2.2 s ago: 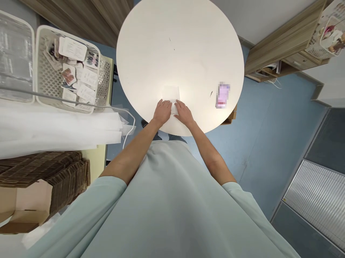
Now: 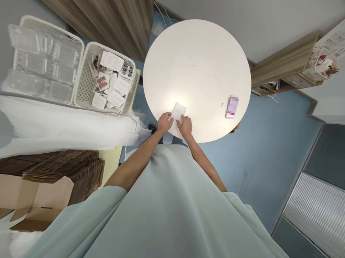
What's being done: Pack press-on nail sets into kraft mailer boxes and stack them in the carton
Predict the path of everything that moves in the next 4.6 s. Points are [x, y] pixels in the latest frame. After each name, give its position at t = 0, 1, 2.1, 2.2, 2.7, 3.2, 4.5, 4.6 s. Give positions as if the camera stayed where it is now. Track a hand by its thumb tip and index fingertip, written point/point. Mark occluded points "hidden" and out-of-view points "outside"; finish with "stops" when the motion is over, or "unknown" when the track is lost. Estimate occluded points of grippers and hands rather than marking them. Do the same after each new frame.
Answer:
white foam-wrapped nail set: [178, 112] [167, 110] stops
kraft mailer box: [35, 201] [35, 201] [35, 201] [35, 201] [16, 200] outside [202, 109] [202, 109]
left hand: [172, 118]/[173, 114] [145, 130]/[146, 128] [79, 182]/[76, 178] [78, 182]/[77, 176] [64, 182]/[74, 175] [18, 215]/[29, 199] [197, 129]/[205, 126] [197, 129]/[205, 126]
right hand: [178, 120]/[180, 115] [176, 121]/[174, 116] [81, 182]/[79, 174] [75, 186]/[73, 178] [85, 183]/[82, 177] [93, 179]/[92, 176] [216, 123]/[217, 122] [215, 123]/[216, 122]

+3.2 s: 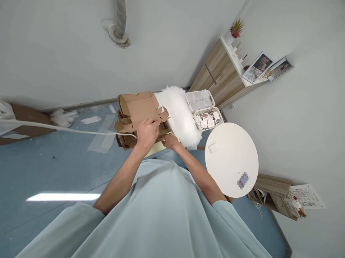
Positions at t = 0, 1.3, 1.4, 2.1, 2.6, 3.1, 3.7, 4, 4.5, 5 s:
kraft mailer box: [141, 113] [237, 162] [235, 162] [226, 165] stops
left hand: [159, 124]/[163, 123] [224, 171]/[227, 175] [222, 172]/[226, 175] [211, 163]/[215, 163] [213, 164]/[213, 165] [217, 162]/[217, 161] [219, 164]/[217, 162] [217, 163]/[216, 162] [217, 163]/[214, 163] [216, 168]/[222, 160]
right hand: [162, 141]/[161, 139] [240, 176]/[238, 177] [237, 177]/[236, 178] [234, 176]/[235, 175] [225, 170]/[232, 165] [219, 175]/[230, 168] stops

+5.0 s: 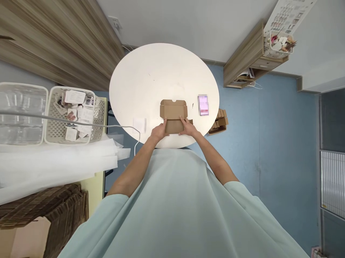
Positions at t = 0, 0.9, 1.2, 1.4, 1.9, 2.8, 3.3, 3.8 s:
white foam-wrapped nail set: [140, 125] [140, 125] [140, 125] [140, 125] [140, 125] [139, 125] [142, 124] [166, 125]
left hand: [169, 135]/[166, 118] [168, 134]/[166, 118] [168, 134]/[165, 119] [169, 135]/[165, 119] [167, 135]/[167, 120] [142, 127]/[133, 123] [144, 126]/[137, 124] [166, 125]/[161, 126]
right hand: [179, 135]/[179, 115] [191, 128]/[191, 129] [192, 126]/[192, 127] [189, 127]/[189, 127] [185, 127]/[185, 129] [186, 126]/[188, 128] [185, 125]/[187, 128] [171, 125]/[176, 124]

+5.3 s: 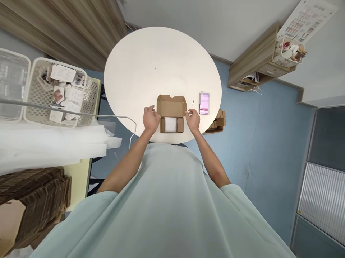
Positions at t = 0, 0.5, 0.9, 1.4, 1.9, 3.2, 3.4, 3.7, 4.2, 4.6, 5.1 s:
kraft mailer box: [172, 115] [171, 116] [173, 114] [173, 122] [172, 124] [171, 126] [172, 126] [173, 128] stops
left hand: [156, 112]/[155, 107] [160, 110]/[155, 103] [163, 109]/[157, 99] [164, 126]/[163, 112] [162, 131]/[162, 122] [161, 134]/[163, 129] [163, 132]/[161, 127] [163, 125]/[161, 124] [164, 129]/[163, 124] stops
right hand: [186, 112]/[187, 111] [183, 110]/[184, 109] [182, 108]/[185, 104] [184, 126]/[180, 116] [184, 131]/[183, 124] [182, 133]/[182, 127] [182, 132]/[181, 127] [184, 127]/[184, 128] [183, 130]/[184, 124] stops

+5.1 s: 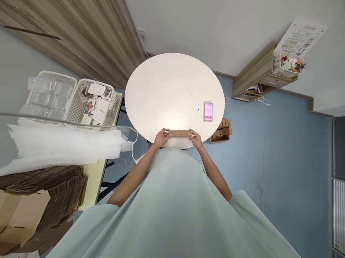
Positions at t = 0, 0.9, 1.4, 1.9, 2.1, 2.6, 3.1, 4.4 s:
kraft mailer box: [179, 133] [180, 144] [189, 161] [206, 168] [216, 169] [240, 164] [244, 147] [220, 129]
left hand: [171, 135]/[169, 131] [173, 146]/[171, 146] [179, 158]/[180, 158] [194, 163]/[193, 161] [204, 164]/[202, 162] [224, 163]/[222, 161] unknown
right hand: [188, 133]/[188, 129] [187, 148]/[188, 144] [198, 167]/[201, 160] [212, 177]/[214, 173] [221, 177]/[222, 174] [244, 170]/[243, 167] [244, 153]/[244, 148] [221, 132]/[218, 131]

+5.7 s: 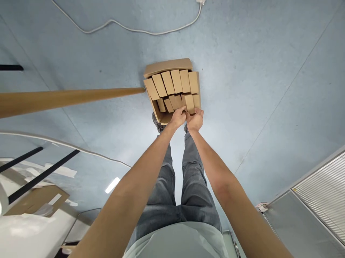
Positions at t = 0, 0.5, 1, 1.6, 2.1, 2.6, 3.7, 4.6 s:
right hand: [188, 112]/[193, 108] [188, 119]/[190, 115] [199, 133]/[200, 128] outside/[182, 189] unknown

